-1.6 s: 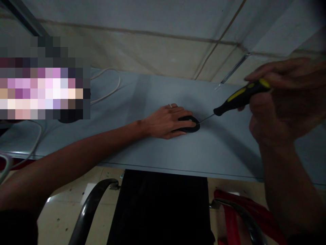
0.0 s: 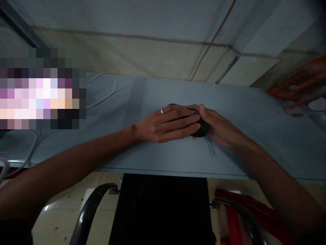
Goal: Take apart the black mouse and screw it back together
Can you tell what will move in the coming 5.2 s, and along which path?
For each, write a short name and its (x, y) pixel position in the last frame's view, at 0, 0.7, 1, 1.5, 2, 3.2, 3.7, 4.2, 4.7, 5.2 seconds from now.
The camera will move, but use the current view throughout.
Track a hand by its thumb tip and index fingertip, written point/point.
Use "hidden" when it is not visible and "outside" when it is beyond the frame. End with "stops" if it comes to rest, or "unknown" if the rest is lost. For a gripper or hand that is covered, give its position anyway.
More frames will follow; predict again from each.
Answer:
black and yellow screwdriver: (209, 144) (209, 144) (209, 144) (209, 144) (209, 144) (209, 144) (209, 144) (209, 144) (209, 144) (206, 124)
black mouse body (base): (194, 125) (183, 112) (181, 118) stops
left hand: (183, 131)/(198, 130) (171, 104)/(174, 92) (171, 99)/(172, 95) (173, 103)/(174, 102) (174, 104)/(175, 104) (173, 107)/(176, 109) (176, 107)/(176, 108) (177, 114)/(178, 109) (180, 130)/(186, 114) (179, 127)/(186, 113)
right hand: (196, 108)/(179, 111) (188, 122)/(181, 106) (181, 126)/(175, 113) (200, 101)/(197, 108) (204, 103)/(200, 107) unknown

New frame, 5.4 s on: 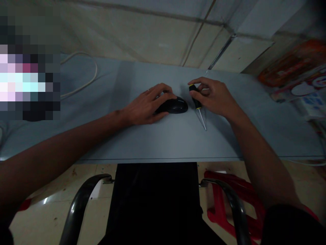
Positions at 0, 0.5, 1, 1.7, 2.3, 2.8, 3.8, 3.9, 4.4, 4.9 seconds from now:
black and yellow screwdriver: (198, 105) (245, 63) (243, 63) (236, 72) (235, 78) (234, 82) (227, 83) (234, 74) (237, 72) (234, 70)
black mouse body (base): (172, 105) (179, 108) (181, 105) (184, 108) (183, 109) (180, 108) stops
left hand: (170, 115)/(178, 98) (170, 98)/(180, 99) (173, 99)/(181, 98) (182, 119)/(188, 100) (179, 122)/(186, 100) (176, 119)/(185, 99) (175, 118)/(184, 99) (175, 118)/(184, 98) (175, 117)/(187, 102) (172, 112)/(189, 107)
right hand: (190, 94)/(188, 85) (245, 65)/(286, 25) (233, 79)/(286, 31) (225, 81)/(277, 44) unknown

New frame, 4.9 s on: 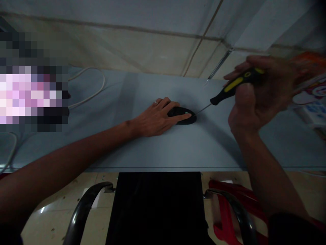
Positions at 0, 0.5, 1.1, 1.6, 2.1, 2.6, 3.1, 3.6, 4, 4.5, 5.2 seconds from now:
black and yellow screwdriver: (230, 89) (228, 86) (233, 83) (229, 89) (233, 86) (233, 88) (231, 88) (229, 88) (230, 90) (229, 86) (230, 86)
right hand: (233, 100)/(254, 60) (233, 99)/(271, 57) (217, 105)/(264, 60) (213, 109)/(256, 62) (223, 108)/(273, 57) (212, 109)/(259, 60) unknown

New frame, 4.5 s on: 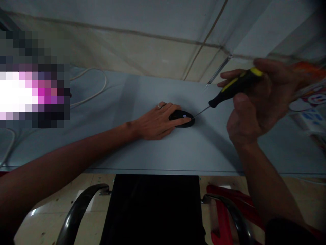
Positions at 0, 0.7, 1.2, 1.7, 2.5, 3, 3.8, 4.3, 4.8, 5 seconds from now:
black and yellow screwdriver: (228, 92) (229, 92) (244, 84) (199, 116) (200, 125) stops
tiny screw: hidden hidden hidden hidden hidden hidden hidden (191, 113) (196, 100) (195, 98)
right hand: (239, 99)/(264, 62) (237, 98)/(253, 64) (248, 88)/(286, 59) (196, 106)/(197, 97) (195, 106)/(193, 103) (191, 120)/(191, 121) (191, 120)/(191, 120) (194, 117)/(192, 117) (196, 102)/(195, 102) (194, 98)/(195, 99)

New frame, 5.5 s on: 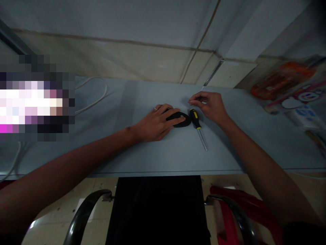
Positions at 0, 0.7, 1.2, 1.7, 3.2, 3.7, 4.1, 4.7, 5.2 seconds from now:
black mouse top shell: hidden hidden hidden hidden (177, 107) (164, 104) (171, 107) stops
green and orange circuit board: hidden hidden hidden hidden (173, 124) (173, 124) (173, 124) (181, 120) (184, 115)
tiny screw: (190, 101) (185, 108) (185, 108) (185, 108) (185, 108) (185, 108) (185, 108) hidden hidden
left hand: (172, 127)/(185, 119) (172, 127)/(185, 119) (178, 123)/(183, 111) (179, 127)/(179, 109) (174, 116)/(177, 96) (161, 107)/(168, 99) (170, 112)/(174, 107) (176, 124)/(179, 116) (173, 123)/(186, 118)
right hand: (188, 101)/(190, 102) (188, 103)/(186, 100) (185, 126)/(183, 98) (178, 132)/(176, 115) (187, 115)/(183, 102) (205, 95)/(201, 95) (202, 96)/(198, 96) (185, 115)/(182, 113) (191, 110)/(188, 109)

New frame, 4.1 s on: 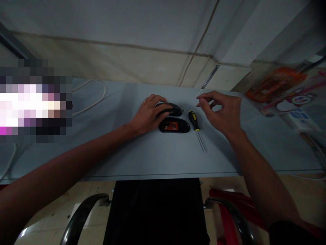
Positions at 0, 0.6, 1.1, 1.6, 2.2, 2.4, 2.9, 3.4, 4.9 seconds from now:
green and orange circuit board: (171, 126) (180, 122) (183, 117) (183, 118) (181, 114) stops
left hand: (169, 115)/(172, 109) (175, 126)/(177, 119) (172, 126)/(184, 120) (175, 128)/(179, 113) (174, 123)/(176, 108) (174, 124)/(175, 109) (174, 126)/(178, 108) (174, 124)/(175, 107) (174, 125)/(173, 107)
right hand: (200, 99)/(197, 99) (183, 118)/(180, 116) (189, 113)/(186, 112) (190, 114)/(188, 111) (184, 129)/(187, 105) (184, 124)/(183, 110) (188, 119)/(183, 113) (186, 125)/(186, 111) (183, 128)/(188, 106)

